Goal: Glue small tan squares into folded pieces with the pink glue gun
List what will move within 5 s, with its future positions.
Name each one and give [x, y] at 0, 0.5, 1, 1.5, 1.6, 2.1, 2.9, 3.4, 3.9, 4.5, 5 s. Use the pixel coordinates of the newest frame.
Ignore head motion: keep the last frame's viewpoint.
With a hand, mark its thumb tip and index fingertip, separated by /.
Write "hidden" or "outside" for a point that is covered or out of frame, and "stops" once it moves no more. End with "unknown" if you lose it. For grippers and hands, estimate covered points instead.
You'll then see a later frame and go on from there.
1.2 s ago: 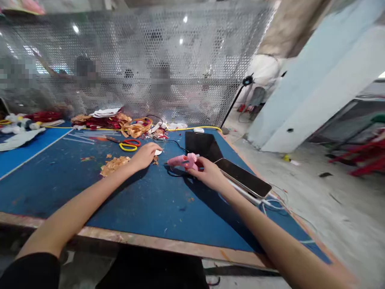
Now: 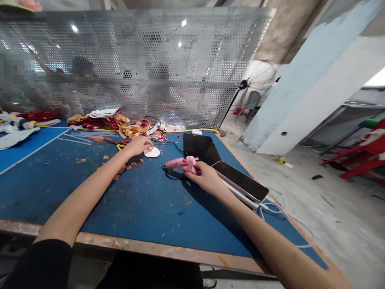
pink glue gun: [183, 163] [184, 164] [184, 163] [185, 164] [184, 163] [184, 163] [184, 163] [196, 152] [214, 147] [210, 149] [209, 150]
left hand: [154, 147]/[154, 143] [149, 157]/[150, 154] [155, 146]/[155, 143] [153, 131]/[154, 131] [153, 129]/[154, 129] [160, 131]/[160, 130] [167, 137]/[167, 140] [161, 153]/[161, 146] [159, 159]/[159, 157] [160, 175]/[160, 173] [160, 170]/[159, 173]
right hand: [187, 172]/[187, 171] [186, 172]/[187, 172] [187, 172]/[189, 173] [187, 173]/[189, 174] [187, 173]/[189, 174] [187, 173]/[190, 174] [186, 173]/[190, 174] [189, 161]/[191, 164] [205, 154]/[208, 160] [202, 157]/[205, 160] [200, 159]/[205, 162]

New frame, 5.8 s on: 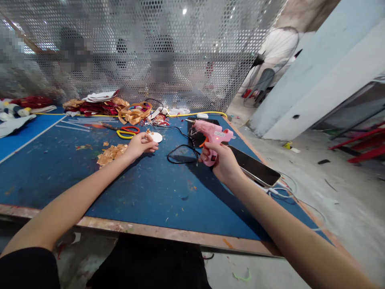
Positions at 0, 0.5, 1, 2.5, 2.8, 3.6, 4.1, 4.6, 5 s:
pink glue gun: [213, 133] [211, 134] [216, 131] [210, 134] [209, 135] [209, 134] [210, 134] [204, 139] [204, 138]
left hand: [157, 143]/[151, 142] [160, 142]/[159, 140] [170, 135]/[170, 131] [152, 136]/[150, 134] [148, 133]/[150, 134] [164, 130]/[166, 131] [167, 139]/[174, 137] [136, 151]/[135, 152] [136, 149]/[135, 151]
right hand: [203, 143]/[208, 148] [203, 143]/[208, 147] [207, 142]/[210, 145] [201, 145]/[206, 147] [200, 145]/[206, 148] [200, 144]/[205, 148] [201, 145]/[206, 148] [194, 148]/[202, 152] [195, 148]/[202, 152]

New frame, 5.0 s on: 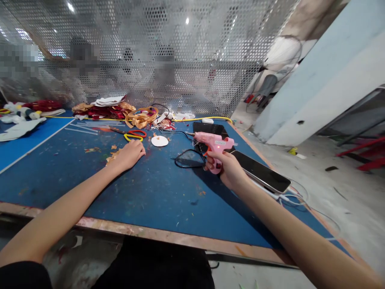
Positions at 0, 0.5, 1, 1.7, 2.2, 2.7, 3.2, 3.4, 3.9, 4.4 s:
pink glue gun: [214, 143] [216, 146] [204, 161] [192, 175] [192, 175] [192, 175] [181, 156] [200, 147] [183, 159] [183, 156]
small tan square: hidden hidden [161, 182] [161, 183] [161, 183] [161, 183] [162, 184] [158, 183] [153, 183] [152, 183]
left hand: [144, 153]/[142, 155] [166, 178]/[164, 179] [159, 179]/[160, 180] [153, 195]/[158, 186] [153, 194]/[158, 187] [153, 194]/[159, 187] [153, 194]/[158, 187] [152, 193]/[157, 186] [146, 192]/[151, 187] [144, 192]/[151, 187]
right hand: [205, 153]/[211, 157] [199, 158]/[213, 163] [199, 170]/[206, 175] [191, 181]/[201, 185] [192, 181]/[200, 185] [193, 180]/[201, 185] [185, 158]/[197, 158] [193, 155]/[204, 160] [181, 164]/[185, 166] [191, 166]/[200, 161]

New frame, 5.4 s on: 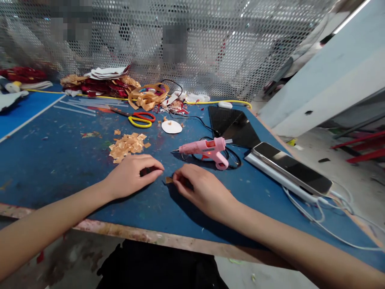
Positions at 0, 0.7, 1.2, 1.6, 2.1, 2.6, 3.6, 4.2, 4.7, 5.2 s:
small tan square: [169, 180] [170, 183] [211, 168] [211, 174] [213, 175] [213, 174] [214, 174] [214, 181] [210, 185] [207, 177]
left hand: [162, 172]/[163, 174] [167, 181]/[166, 170] [214, 168]/[200, 155] [215, 175]/[198, 162] [215, 175]/[200, 165] [213, 175]/[201, 167] [211, 176]/[202, 166] [206, 182]/[202, 168] [203, 186]/[206, 178] [202, 178]/[194, 167]
right hand: [176, 181]/[175, 185] [181, 180]/[177, 180] [220, 175]/[214, 177] [219, 179]/[207, 179] [218, 176]/[214, 182] [220, 178]/[217, 182] [218, 178]/[225, 182] [217, 185]/[239, 187] [214, 189]/[233, 192] [220, 183]/[229, 180]

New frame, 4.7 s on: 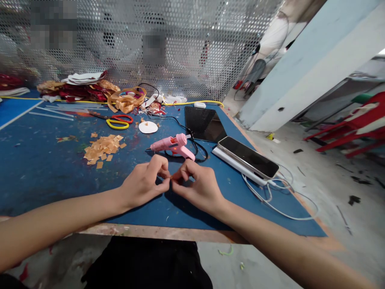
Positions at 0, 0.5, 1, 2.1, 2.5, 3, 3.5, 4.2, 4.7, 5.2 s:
small tan square: [171, 178] [167, 171] [168, 175] [132, 103] hidden hidden hidden hidden hidden hidden
left hand: [167, 180]/[166, 172] [165, 173]/[155, 162] [166, 175]/[155, 165] [132, 109]/[119, 100] [136, 122]/[139, 121] [138, 110]/[138, 108] unknown
right hand: [176, 182]/[187, 182] [176, 175]/[181, 171] [172, 175]/[171, 178] [168, 174]/[173, 174] [170, 174]/[174, 176] [170, 174]/[172, 175] [171, 174]/[174, 175] stops

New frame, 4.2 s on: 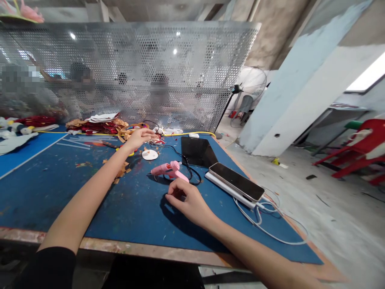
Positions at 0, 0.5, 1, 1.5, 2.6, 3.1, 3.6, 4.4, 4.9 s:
left hand: [155, 137]/[155, 134] [149, 129]/[149, 128] [147, 131]/[149, 131] [138, 121]/[156, 131] [162, 156]/[161, 134] [173, 192]/[163, 168] [167, 191]/[158, 178] [168, 190]/[159, 175] [169, 184]/[160, 173]
right hand: [167, 195]/[170, 197] [168, 196]/[171, 198] [168, 196]/[171, 198] [168, 196]/[170, 198] [172, 188]/[175, 192] [177, 191]/[172, 192] [173, 193]/[165, 194] [171, 191]/[167, 194] [174, 188]/[170, 187]

